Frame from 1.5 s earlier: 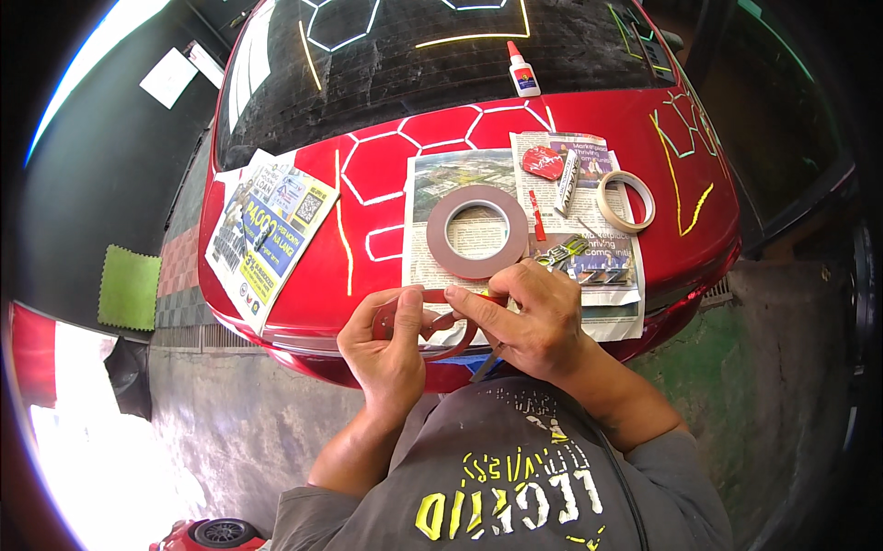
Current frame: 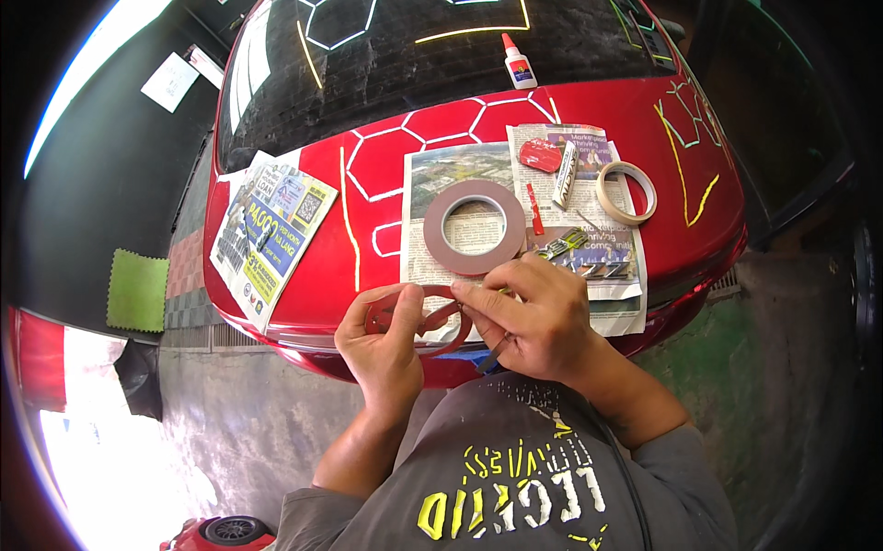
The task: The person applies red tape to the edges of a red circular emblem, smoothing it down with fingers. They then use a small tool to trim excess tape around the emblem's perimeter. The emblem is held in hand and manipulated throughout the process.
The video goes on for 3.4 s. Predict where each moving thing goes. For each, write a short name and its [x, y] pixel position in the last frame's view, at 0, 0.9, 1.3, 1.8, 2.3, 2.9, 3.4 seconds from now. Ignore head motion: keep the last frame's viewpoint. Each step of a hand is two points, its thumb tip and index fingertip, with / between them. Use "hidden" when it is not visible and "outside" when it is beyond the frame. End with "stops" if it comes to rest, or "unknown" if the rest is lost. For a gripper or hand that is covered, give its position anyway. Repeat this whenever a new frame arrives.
red circular car emblem: [419, 320] [417, 318] [423, 315] [442, 324] [442, 326] [429, 323] [431, 323]
small metal cutter with yellow end: [494, 353] [508, 346] [509, 328] [511, 300] [494, 302] [516, 331] [506, 352]
left hand: [404, 287]/[405, 287] [407, 282]/[402, 275] [400, 291]/[403, 278] [416, 315]/[425, 300] [420, 318]/[424, 314] [421, 299]/[424, 296] [419, 299]/[423, 303]

